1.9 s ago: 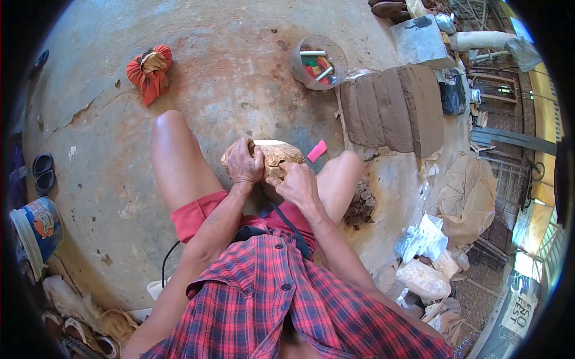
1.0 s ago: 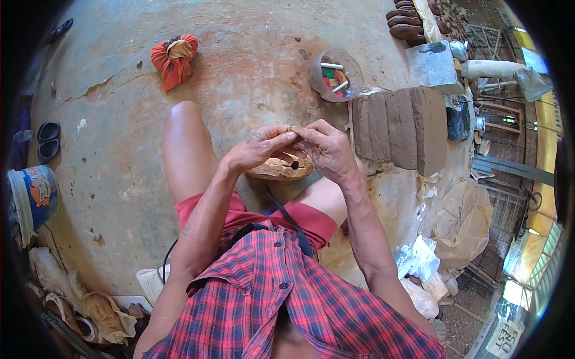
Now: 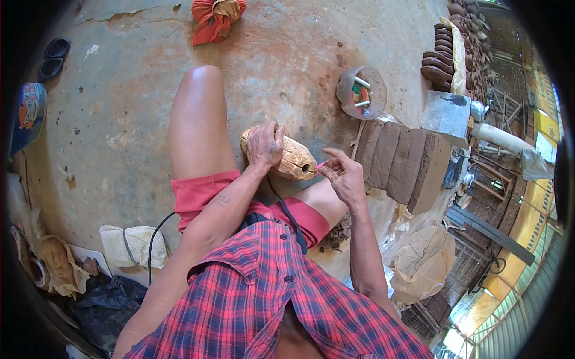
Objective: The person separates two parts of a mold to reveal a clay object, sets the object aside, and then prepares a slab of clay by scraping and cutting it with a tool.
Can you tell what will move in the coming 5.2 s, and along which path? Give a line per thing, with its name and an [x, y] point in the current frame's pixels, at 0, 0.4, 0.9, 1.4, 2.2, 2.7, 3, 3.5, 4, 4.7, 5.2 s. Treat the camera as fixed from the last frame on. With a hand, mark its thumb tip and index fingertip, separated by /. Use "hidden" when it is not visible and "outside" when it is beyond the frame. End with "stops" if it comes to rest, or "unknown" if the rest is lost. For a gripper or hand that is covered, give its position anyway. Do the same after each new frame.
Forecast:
right hand: [323, 164]/[324, 162] [319, 166]/[319, 159] [315, 172]/[309, 167] [316, 181]/[314, 174] [316, 176]/[311, 171] [314, 176]/[311, 170] [310, 178]/[314, 171] [311, 180]/[309, 174] [315, 173]/[314, 169] [349, 159]/[362, 142] [379, 220]/[381, 219]

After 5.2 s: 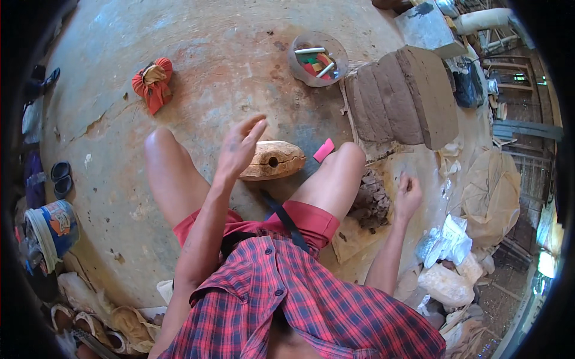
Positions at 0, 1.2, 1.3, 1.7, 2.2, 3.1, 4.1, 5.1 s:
cream plaster mold half: [272, 151] [266, 150] [266, 151] [266, 149] [267, 149] [268, 149] [263, 165] [262, 137]
orange-stained plaster mold half: [265, 172] [266, 170] [266, 171] [267, 168] [270, 168] [270, 167] [255, 182] [252, 176]
left hand: [266, 122]/[268, 118] [266, 166]/[261, 152] [265, 166]/[260, 152] [265, 165]/[260, 148] [267, 164]/[263, 147] [267, 159]/[260, 146] [222, 147]/[227, 155] [219, 120]/[236, 126]
right hand: [401, 177]/[405, 175] [271, 167]/[284, 151] [271, 167]/[283, 151] [271, 166]/[287, 148] [272, 167]/[296, 150] [272, 166]/[295, 148] [301, 135]/[288, 146] [302, 116]/[287, 126]

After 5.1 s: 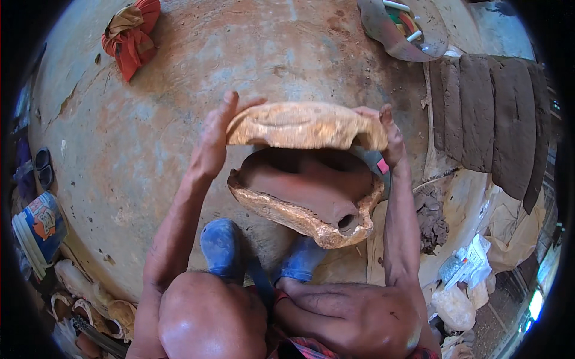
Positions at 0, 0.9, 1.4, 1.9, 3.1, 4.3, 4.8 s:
cream plaster mold half: [305, 125] [272, 57] [263, 47] stops
orange-stained plaster mold half: [292, 218] [292, 218] [335, 231] [317, 221] [321, 230] [315, 246] [293, 221]
clay vessel with two holes and a spout: [304, 184] [304, 184] [311, 188] [303, 207] [304, 212] [304, 186] [302, 167]
left hand: [228, 91]/[262, 102] [216, 44]/[208, 41] [328, 99]/[333, 75] [367, 182]/[364, 170] [363, 181]/[361, 174] [260, 113]/[265, 91] [241, 211]/[228, 166]
right hand: [389, 106]/[350, 111] [403, 134]/[382, 130] [350, 190]/[355, 161] [328, 196]/[348, 162] [331, 196]/[349, 169] [338, 208]/[354, 171] [329, 208]/[353, 181]

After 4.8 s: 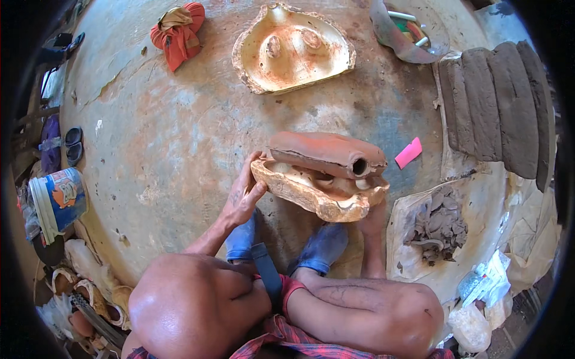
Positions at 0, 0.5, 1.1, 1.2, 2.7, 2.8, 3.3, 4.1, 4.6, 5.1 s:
orange-stained plaster mold half: [314, 195] [203, 191] [181, 160] stops
clay vessel with two holes and a spout: [325, 153] [325, 153] [325, 153] [325, 153] [341, 160] [340, 160] [325, 153] [316, 169] [316, 167] [316, 237]
left hand: [267, 185]/[258, 152] [164, 157]/[199, 135] [144, 135]/[153, 126] [146, 134]/[154, 125] [335, 178]/[318, 101] [335, 178]/[321, 102] [283, 177]/[294, 123] [261, 115]/[257, 130] [281, 134]/[293, 146] [247, 173]/[256, 174]
right hand: [350, 200]/[373, 175] [236, 262]/[256, 241] [394, 216]/[397, 209] [417, 222]/[420, 211] [350, 186]/[387, 124] [350, 187]/[386, 123] [368, 183]/[387, 142] [405, 140]/[381, 146] [361, 143]/[348, 154] [391, 189]/[382, 189]

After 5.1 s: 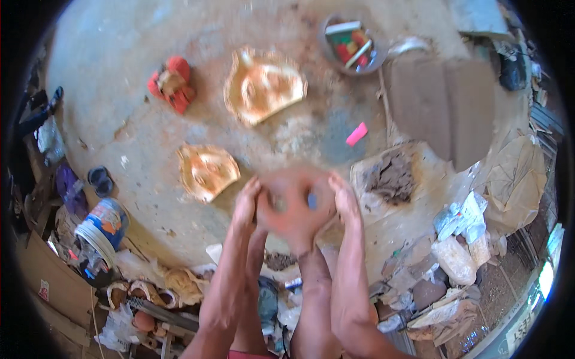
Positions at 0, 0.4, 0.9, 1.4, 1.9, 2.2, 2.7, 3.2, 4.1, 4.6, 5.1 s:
clay vessel with two holes and a spout: [296, 203] [289, 215] [347, 22] hidden hidden hidden hidden outside outside outside outside
left hand: [258, 183]/[261, 177] [225, 182]/[232, 168] outside unknown
right hand: [329, 176]/[330, 171] [350, 172]/[345, 161] [423, 7]/[407, 21] unknown

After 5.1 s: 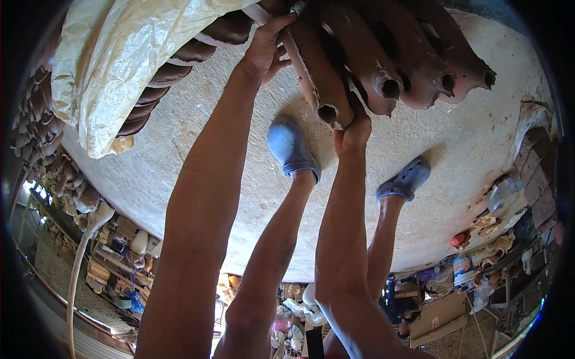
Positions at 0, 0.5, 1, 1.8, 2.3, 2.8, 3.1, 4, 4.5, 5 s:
left hand: [292, 15]/[300, 21] [297, 16]/[305, 21] [283, 19]/[294, 22] [315, 133]/[314, 93] [294, 187]/[290, 143] [404, 276]/[412, 265] [448, 306]/[440, 318] [393, 317]/[393, 310] [459, 306]/[457, 295] [511, 287]/[510, 275]
right hand: [355, 99]/[346, 85] [355, 100]/[347, 86] [364, 110]/[356, 102] [340, 131]/[350, 81] [359, 215]/[374, 173] [405, 322]/[411, 295] [426, 348]/[423, 337] [404, 303]/[404, 301] [448, 309]/[446, 306] [464, 302]/[462, 299]

